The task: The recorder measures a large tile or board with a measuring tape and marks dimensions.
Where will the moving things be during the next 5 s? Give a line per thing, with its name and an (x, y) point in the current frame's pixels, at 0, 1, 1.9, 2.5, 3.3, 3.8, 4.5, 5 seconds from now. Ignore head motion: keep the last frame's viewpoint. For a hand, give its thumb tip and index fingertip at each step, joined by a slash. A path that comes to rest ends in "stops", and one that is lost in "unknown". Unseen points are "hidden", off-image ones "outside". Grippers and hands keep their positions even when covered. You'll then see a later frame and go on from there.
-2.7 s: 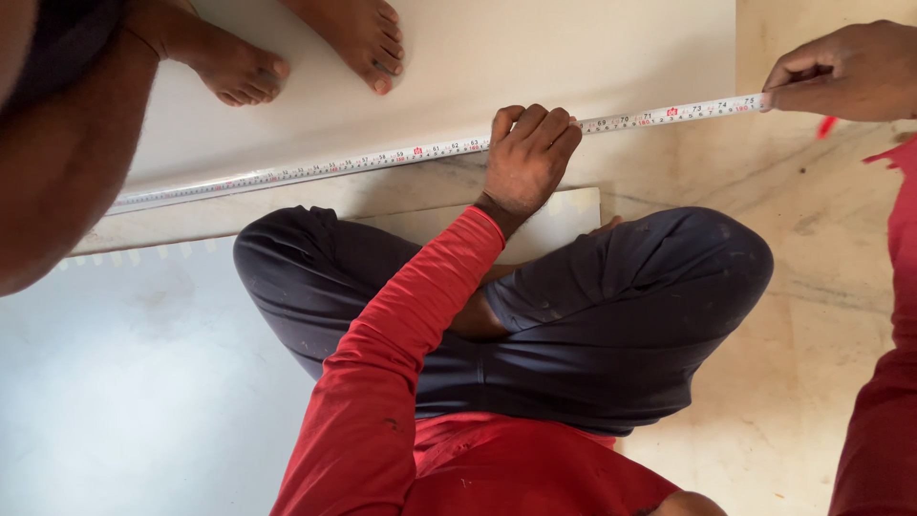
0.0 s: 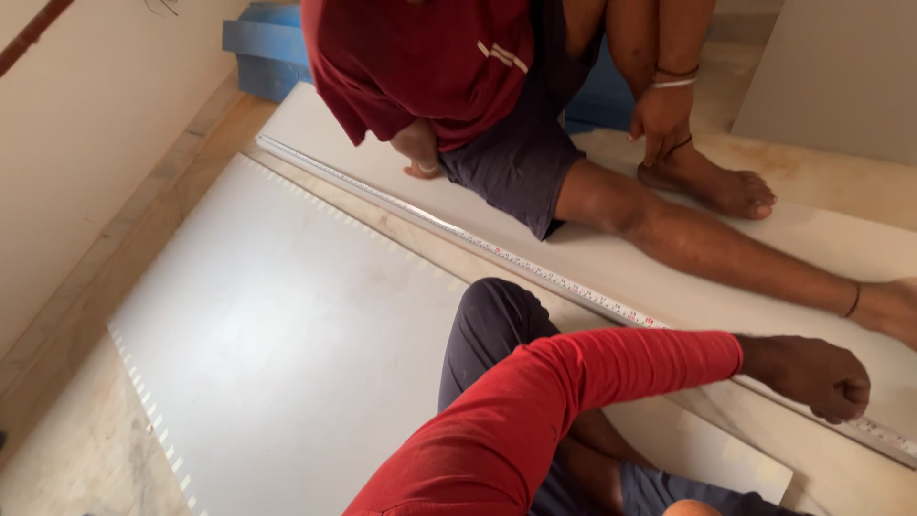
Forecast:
white measuring tape with red case: hidden (571, 257) (583, 267) (569, 261) (634, 259) (637, 249) (632, 277) (612, 271)
left hand: (849, 413)/(839, 415) (849, 398)/(841, 397) (853, 399)/(873, 385) (872, 383)/(853, 375) (770, 329)/(780, 322) (796, 333)/(807, 323) (823, 374)/(851, 366) (825, 377)/(848, 369)

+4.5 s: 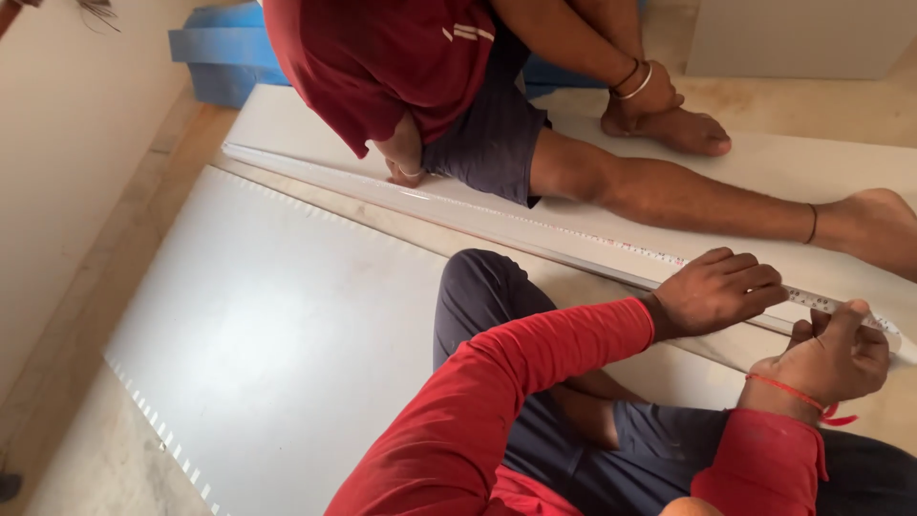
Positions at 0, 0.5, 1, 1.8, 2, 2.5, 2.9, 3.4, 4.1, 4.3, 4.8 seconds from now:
white measuring tape with red case: (573, 234) (554, 231) (549, 230) (557, 229) (560, 231) (563, 223) (564, 226) (568, 226) (564, 219) stops
left hand: (759, 306)/(782, 294) (762, 308)/(781, 297) (769, 313)/(796, 300) (718, 293)/(734, 284) (715, 295)/(733, 288) (739, 301)/(753, 290) (728, 296)/(747, 288) (732, 291)/(744, 284) (694, 286)/(704, 277) (697, 282)/(710, 273) (707, 286)/(718, 273)
right hand: (866, 300)/(846, 314) (859, 298)/(838, 310) (854, 299)/(829, 316) (846, 308)/(838, 330) (849, 313)/(840, 335) (849, 314)/(836, 335) (851, 314)/(839, 334) (773, 297)/(789, 301) (766, 290)/(774, 303) stops

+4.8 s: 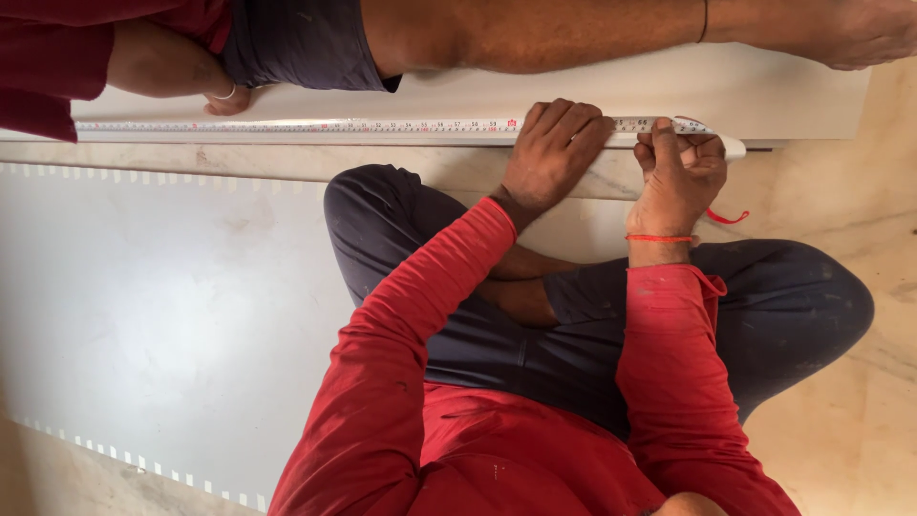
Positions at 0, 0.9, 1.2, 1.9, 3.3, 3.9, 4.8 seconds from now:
white measuring tape with red case: (423, 126) (418, 125) (418, 131) (414, 135) (399, 134) stops
left hand: (603, 140)/(609, 121) (566, 139)/(575, 126) (566, 140)/(576, 126) (545, 145)/(553, 132) (524, 148)/(530, 133) (529, 151)/(521, 132) (530, 160)/(535, 139)
right hand: (665, 121)/(677, 128) (662, 122)/(677, 129) (666, 122)/(681, 131) (664, 125)/(678, 130) (608, 129)/(631, 122) stops

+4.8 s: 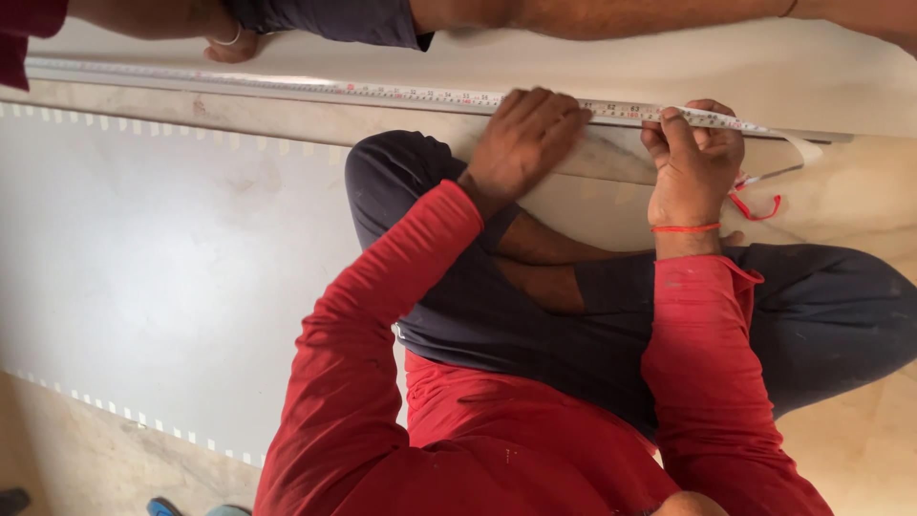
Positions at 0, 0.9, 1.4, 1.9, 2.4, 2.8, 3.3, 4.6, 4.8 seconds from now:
white measuring tape with red case: (437, 96) (469, 93) (477, 88) (472, 100) (466, 89) (465, 100) (455, 101) (436, 100) (437, 100)
left hand: (579, 135)/(589, 112) (662, 97)/(654, 93) (632, 99)/(646, 86) (643, 98)/(639, 96) (605, 110)/(620, 91) (616, 100)/(615, 96) (584, 96)/(597, 80) (565, 113)/(575, 99) (582, 115)/(591, 100)

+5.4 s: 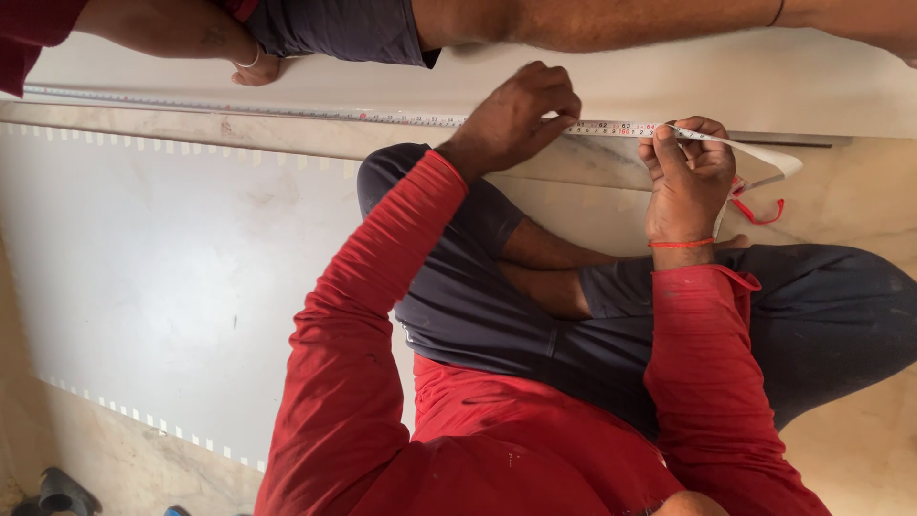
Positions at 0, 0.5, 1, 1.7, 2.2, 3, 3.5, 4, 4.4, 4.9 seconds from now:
left hand: (572, 120)/(568, 116) (575, 126)/(584, 111) (596, 121)/(593, 113) (586, 108)/(591, 95) (556, 132)/(575, 105) (585, 121)/(577, 119) (533, 124)/(544, 109) (559, 120)/(552, 112) (563, 121)/(559, 113) (526, 138)/(537, 120)
right hand: (661, 128)/(681, 125) (659, 125)/(681, 122) (659, 126)/(679, 123) (618, 117)/(623, 119) (619, 116)/(626, 119) (622, 122)/(629, 123) (617, 118)/(623, 121) (616, 122)/(624, 122) stops

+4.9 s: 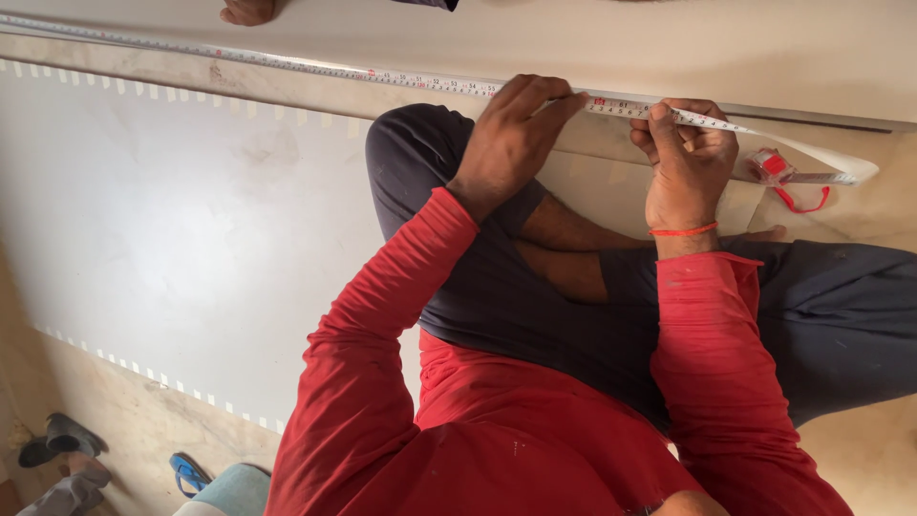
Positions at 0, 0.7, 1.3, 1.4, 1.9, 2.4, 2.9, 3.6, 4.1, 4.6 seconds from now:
white measuring tape with red case: (458, 86) (463, 88) (462, 89) (455, 93) (443, 83) (465, 84) (453, 84) (437, 87) (437, 80) (464, 81)
left hand: (563, 112)/(578, 93) (596, 101)/(589, 98) (607, 104)/(600, 99) (603, 105)/(599, 98) (565, 82)/(575, 65) (572, 109)/(585, 91) (596, 98)/(588, 92) (599, 105)/(591, 99) (571, 76)/(576, 63) (566, 108)/(577, 89)
right hand: (659, 105)/(667, 105) (646, 112)/(656, 110) (625, 107)/(629, 108) (627, 107)/(630, 108) (624, 104)/(631, 103) (625, 107)/(632, 105) (629, 106)/(635, 107) (610, 108)/(612, 108) (614, 105)/(618, 102) (615, 101)/(618, 99)

